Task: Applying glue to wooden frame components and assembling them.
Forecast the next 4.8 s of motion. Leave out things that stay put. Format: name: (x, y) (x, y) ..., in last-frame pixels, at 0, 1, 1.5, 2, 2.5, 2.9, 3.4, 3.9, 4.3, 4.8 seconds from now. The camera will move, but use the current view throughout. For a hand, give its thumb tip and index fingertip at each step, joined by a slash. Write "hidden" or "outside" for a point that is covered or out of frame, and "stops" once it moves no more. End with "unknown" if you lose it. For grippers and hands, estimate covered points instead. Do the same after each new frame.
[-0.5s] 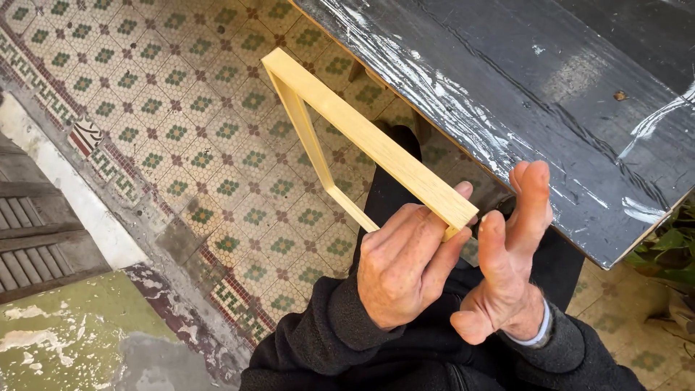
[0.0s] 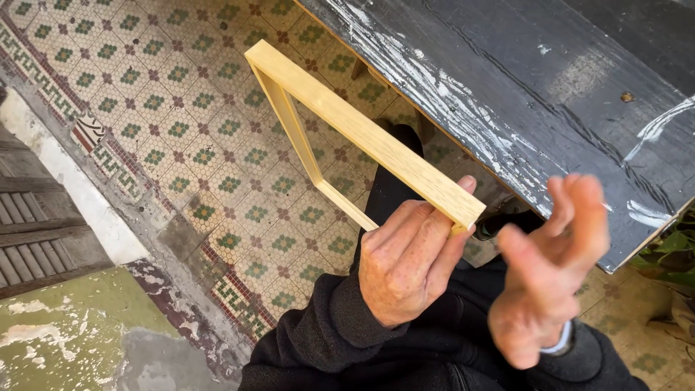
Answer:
light wooden rectangular frame: (358, 150) (373, 150) (372, 150) (319, 229) (325, 233) (326, 233) (332, 236) (335, 240) (334, 238) (334, 233)
left hand: (465, 223)/(465, 187) (472, 226)/(474, 191) (368, 200)/(367, 176) (416, 262)/(404, 220) (425, 276)/(402, 235) (422, 282)/(411, 233) (424, 293)/(421, 239) stops
right hand: (527, 346)/(508, 226) (538, 341)/(520, 205) (568, 312)/(484, 207) (534, 337)/(453, 239) (505, 343)/(451, 255) (582, 357)/(460, 246) (569, 378)/(466, 296) (529, 378)/(480, 267) (560, 361)/(483, 252) outside/(468, 298)

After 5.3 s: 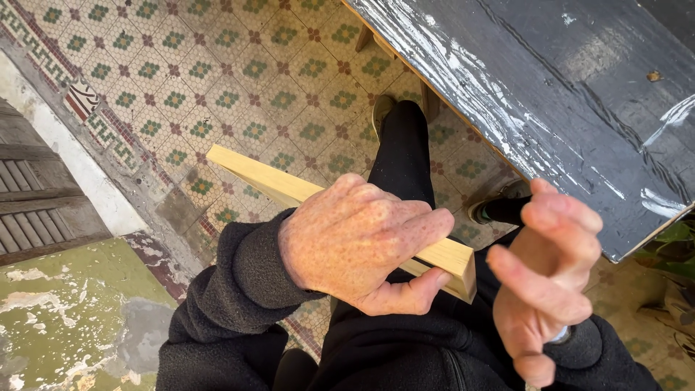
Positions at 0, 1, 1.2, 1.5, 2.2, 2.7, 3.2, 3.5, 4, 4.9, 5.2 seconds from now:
light wooden rectangular frame: (343, 218) (371, 187) (373, 188) (376, 187) (319, 134) (311, 156) (342, 149) (348, 142) (364, 134) (358, 142) (370, 141)
left hand: (437, 280)/(432, 226) (442, 230)/(419, 210) (446, 230)/(422, 209) (436, 228)/(421, 204) (437, 220)/(452, 180) (449, 225)/(460, 183) (446, 232)/(461, 187) (450, 232)/(466, 186) (433, 223)/(446, 169) (443, 234)/(451, 176) (444, 239)/(454, 185)
right hand: (553, 381)/(501, 255) (450, 315)/(538, 198) (447, 342)/(535, 216) (495, 335)/(583, 237) (466, 334)/(541, 244) (477, 361)/(559, 276) (505, 331)/(625, 232) (497, 338)/(610, 232) (496, 341)/(583, 231) (494, 289)/(581, 172) (459, 233)/(588, 65)

